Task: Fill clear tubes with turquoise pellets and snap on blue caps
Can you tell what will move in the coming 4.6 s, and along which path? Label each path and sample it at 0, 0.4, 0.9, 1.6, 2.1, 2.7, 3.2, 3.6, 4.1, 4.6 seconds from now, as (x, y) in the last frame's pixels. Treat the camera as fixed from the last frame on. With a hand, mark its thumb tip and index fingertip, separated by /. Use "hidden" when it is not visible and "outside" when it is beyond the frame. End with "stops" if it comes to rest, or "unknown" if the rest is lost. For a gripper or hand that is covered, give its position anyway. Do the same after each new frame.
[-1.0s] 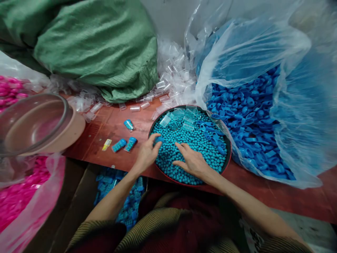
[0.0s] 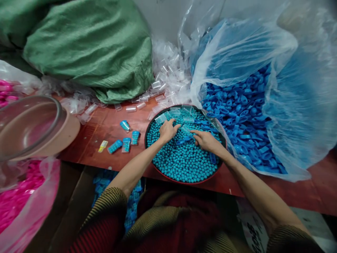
clear plastic tube: (176, 127) (178, 125) (173, 131) (180, 138) (184, 140) (184, 141) (180, 146) stops
blue plastic cap: hidden hidden hidden (192, 136) (190, 134) (187, 136) (184, 140) (181, 139) (182, 140) (183, 141)
left hand: (179, 125)/(175, 121) (179, 124)/(177, 123) (176, 132)/(176, 128) (184, 140)/(183, 136) (188, 141)/(186, 137) (190, 139)/(188, 129) (182, 133)/(186, 133) (188, 139)/(184, 137) (188, 140)/(187, 131) (188, 142)/(188, 134)
right hand: (194, 135)/(190, 131) (185, 142)/(184, 140) (189, 138)/(193, 135) (193, 141)/(189, 134) (194, 136)/(189, 135) (193, 138)/(187, 135) (188, 142)/(182, 141) (184, 151)/(181, 139) (190, 139)/(194, 132) (178, 161)/(182, 138)

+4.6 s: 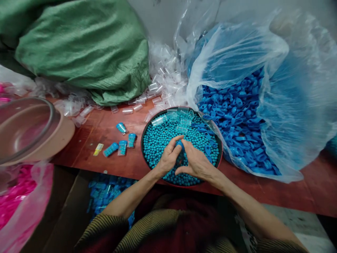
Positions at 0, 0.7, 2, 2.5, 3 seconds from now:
left hand: (183, 145)/(184, 137) (184, 147)/(181, 145) unknown
right hand: (174, 165)/(178, 141) (172, 162)/(177, 141) (291, 165)/(293, 157) (262, 160)/(267, 152) outside

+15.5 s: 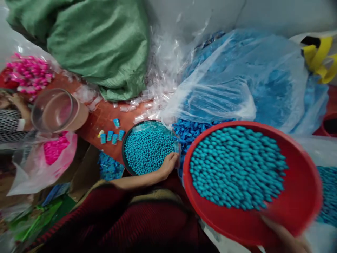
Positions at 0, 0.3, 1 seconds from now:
red plastic bowl: hidden (179, 143) (154, 134)

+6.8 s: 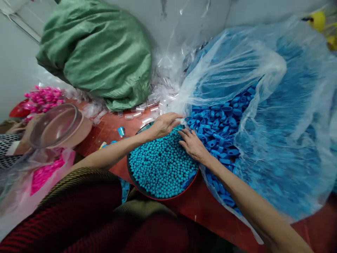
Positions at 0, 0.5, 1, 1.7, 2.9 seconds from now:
left hand: (180, 123)/(184, 118) (155, 145)/(161, 142) (142, 132)/(145, 130) (140, 135)/(146, 132) (146, 138)/(149, 133)
right hand: (178, 141)/(176, 132) (164, 147)/(163, 143) (155, 128)/(157, 130) (151, 128)/(150, 127) (151, 135)/(150, 129)

